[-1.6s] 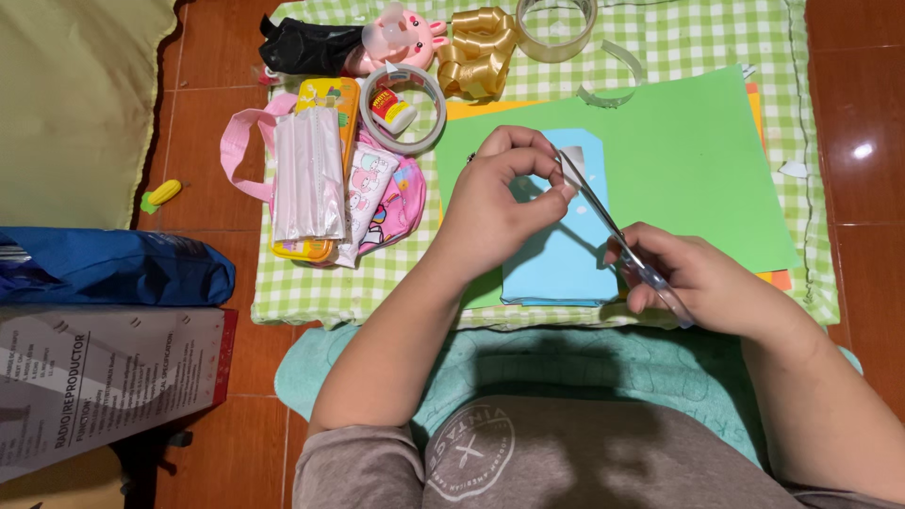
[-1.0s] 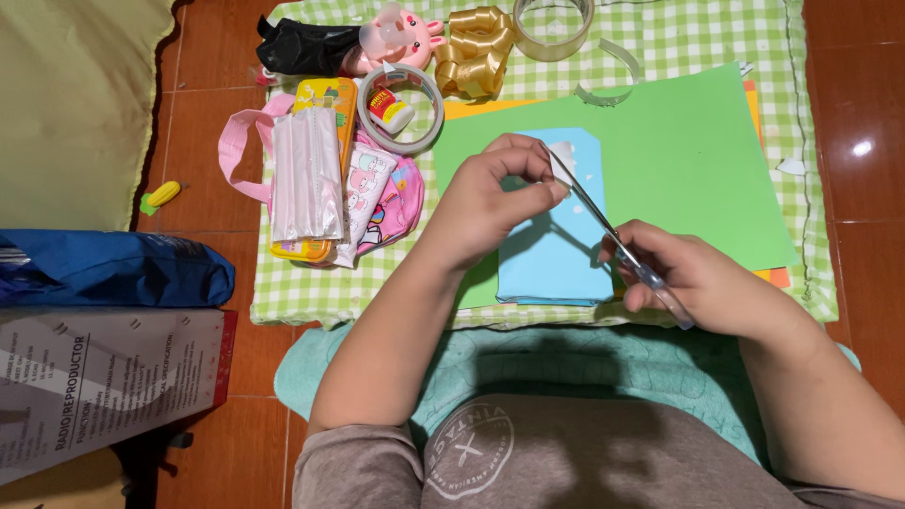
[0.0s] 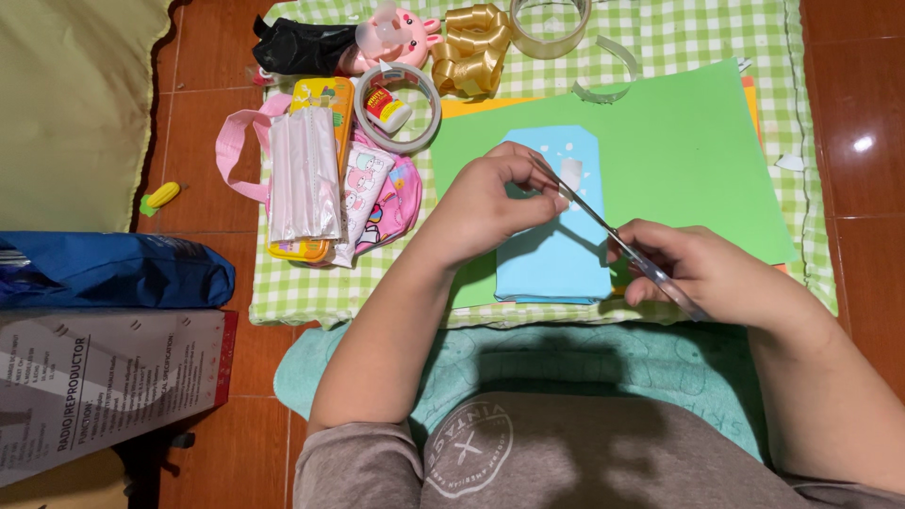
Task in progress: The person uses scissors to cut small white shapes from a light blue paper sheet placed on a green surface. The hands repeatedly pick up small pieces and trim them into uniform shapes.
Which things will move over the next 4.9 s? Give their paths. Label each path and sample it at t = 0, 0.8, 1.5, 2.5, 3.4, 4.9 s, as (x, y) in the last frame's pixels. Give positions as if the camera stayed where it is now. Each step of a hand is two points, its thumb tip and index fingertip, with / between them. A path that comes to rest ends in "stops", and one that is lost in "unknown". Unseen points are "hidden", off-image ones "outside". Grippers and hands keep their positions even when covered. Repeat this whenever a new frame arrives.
metal scissors: (617, 238) (610, 227) (621, 220) (624, 224) (631, 228) (652, 207)
small white paper piece: (570, 174) (574, 162) (604, 145) (609, 161) (608, 180) (637, 151)
left hand: (558, 209)/(558, 200) (567, 202)/(547, 175) (581, 180)/(571, 172) (586, 185)/(577, 176) (578, 194)/(568, 184) (512, 162)/(507, 153)
right hand: (621, 299)/(612, 260) (606, 279)/(603, 252) (611, 278)/(611, 242) (616, 292)/(611, 246) (627, 295)/(624, 248) (645, 263)/(648, 231)

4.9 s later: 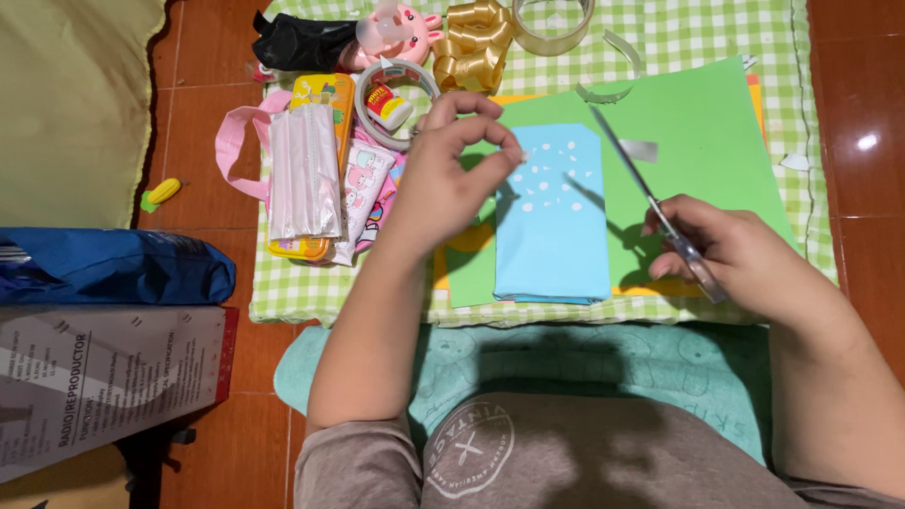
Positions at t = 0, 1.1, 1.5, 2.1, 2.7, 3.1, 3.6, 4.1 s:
metal scissors: (655, 206) (652, 204) (650, 205) (643, 210) (625, 225) (634, 227) (637, 234) (628, 232)
small white paper piece: (639, 150) (632, 155) (631, 152) (623, 149) (585, 167) (560, 138) (583, 167) (590, 168)
left hand: (513, 160)/(508, 151) (505, 160)/(499, 148) (509, 168)/(489, 150) (516, 140)/(488, 128) (579, 183)/(565, 174) (550, 156)/(545, 147) (566, 187)/(572, 177) (578, 191)/(577, 181)
right hand: (647, 263)/(650, 230) (650, 254)/(647, 224) (648, 257)/(645, 226) (643, 262)/(641, 231) (650, 267)/(641, 225) (636, 301)/(658, 223) (646, 315)/(625, 253) (640, 311)/(616, 257)

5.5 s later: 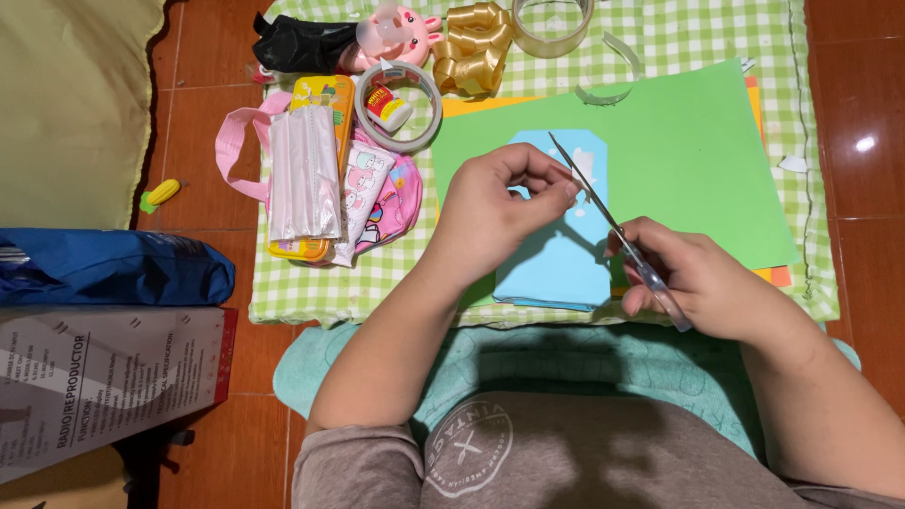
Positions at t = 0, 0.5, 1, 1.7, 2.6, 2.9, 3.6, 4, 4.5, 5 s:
small white paper piece: (583, 168) (582, 182) (575, 190) (562, 185) (543, 173) (554, 174) (553, 179) (550, 181) (548, 176) (554, 182)
left hand: (569, 192)/(566, 188) (570, 208)/(570, 197) (571, 215)/(562, 200) (561, 204)/(542, 164) (553, 203)/(536, 162) (559, 185)/(548, 177) (554, 185)/(537, 99) (555, 191)/(534, 99) (550, 188)/(528, 97) (559, 195)/(543, 100)
right hand: (615, 308)/(614, 253) (630, 313)/(609, 260) (624, 316)/(611, 265) (619, 300)/(615, 256) (613, 297)/(605, 251) (614, 296)/(607, 253) (606, 296)/(598, 254) stops

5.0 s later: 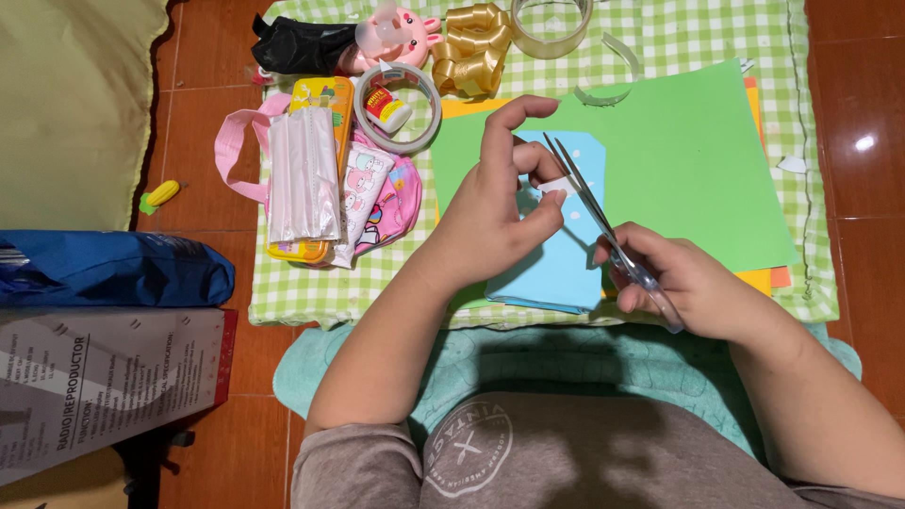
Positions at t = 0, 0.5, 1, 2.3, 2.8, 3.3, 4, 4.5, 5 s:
small white paper piece: (556, 187) (558, 189) (552, 197) (572, 167) (571, 169) (579, 165) (579, 166) (573, 169) (562, 196)
left hand: (560, 199)/(545, 105) (563, 202)/(555, 122) (545, 205)/(546, 161) (562, 180)/(555, 170) (559, 181)/(548, 167) (577, 196)/(565, 181) (565, 196)/(560, 182) (558, 196)/(559, 186) (547, 183)/(545, 180)
right hand: (607, 304)/(598, 261) (602, 300)/(596, 259) (611, 311)/(599, 270) (621, 299)/(615, 254) (622, 299)/(613, 262) (620, 292)/(613, 252) (618, 296)/(616, 256) (623, 296)/(620, 262) (624, 298)/(612, 267)

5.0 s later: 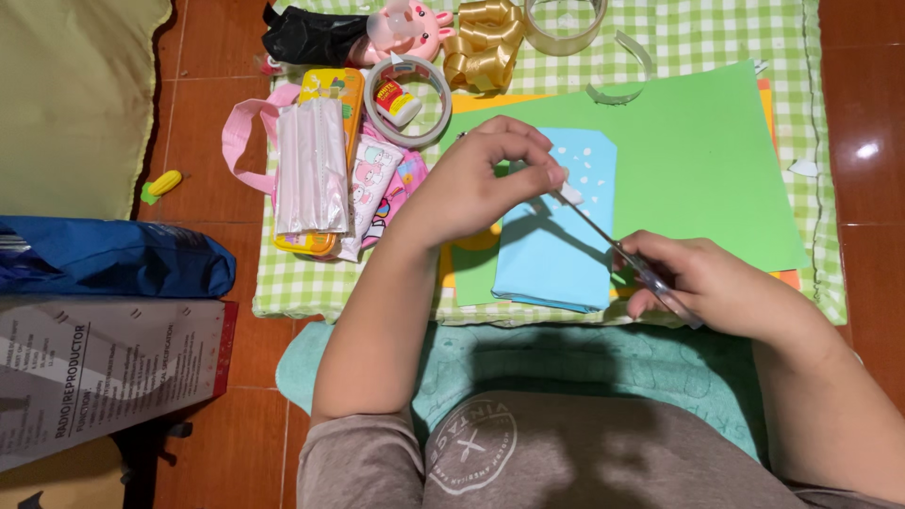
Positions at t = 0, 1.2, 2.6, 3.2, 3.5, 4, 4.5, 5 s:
metal scissors: (618, 247) (622, 245) (663, 209) (636, 211) (633, 211) (657, 192) (651, 195) (648, 196)
small white paper piece: (570, 194) hidden (630, 116) (594, 130) (590, 131) (625, 111) (628, 128) (630, 133)
left hand: (555, 180)/(552, 177) (584, 185)/(564, 179) (616, 108)/(630, 93) (579, 164)/(573, 152) (575, 163)/(572, 152) (551, 201)/(550, 198) (562, 217)/(565, 207) (557, 224)/(557, 205)
right hand: (628, 298)/(617, 267) (638, 297)/(624, 272) (658, 254)/(643, 236) (634, 261)/(625, 245) (632, 261)/(624, 245) (651, 242)/(647, 222) stops

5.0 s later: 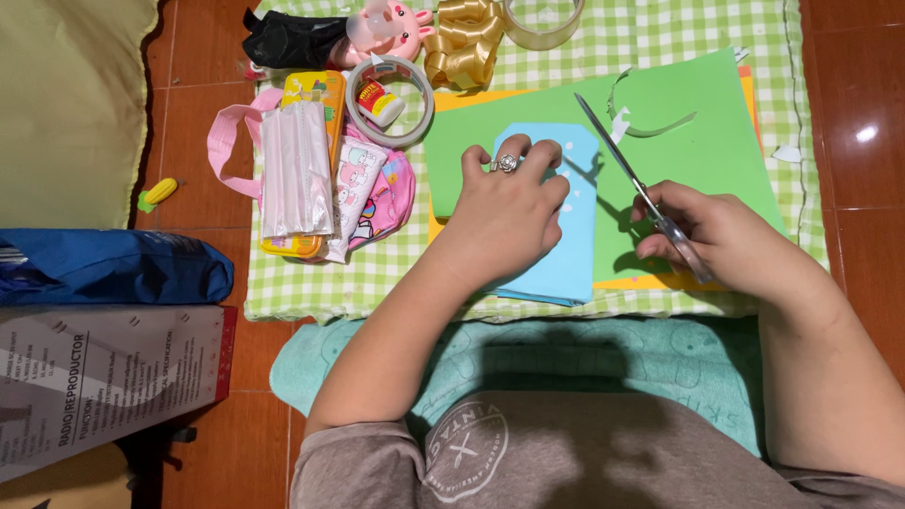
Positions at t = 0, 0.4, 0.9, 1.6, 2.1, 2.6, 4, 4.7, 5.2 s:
metal scissors: (641, 189) (640, 192) (637, 193) (637, 194) (642, 191) (648, 182) (671, 165) (616, 226) (610, 230)
small white paper piece: (619, 126) (618, 127) (596, 158) (596, 158) (596, 158) (596, 158) (489, 86) (546, 161) (560, 172)
left hand: (549, 220)/(549, 202) (543, 221)/(541, 211) (548, 219)/(545, 209) (543, 224)/(531, 207) (541, 253)/(545, 226) (551, 257)/(553, 221) (472, 87)/(480, 88) (539, 161)/(538, 159) (561, 189)/(530, 165)
right hand: (645, 238)/(638, 220) (642, 242)/(638, 221) (640, 242)/(635, 221) (640, 243)/(634, 222) (642, 241)/(637, 221) (644, 235)/(642, 209) (645, 211)/(645, 193) (619, 299)/(604, 249) (604, 295)/(595, 248)

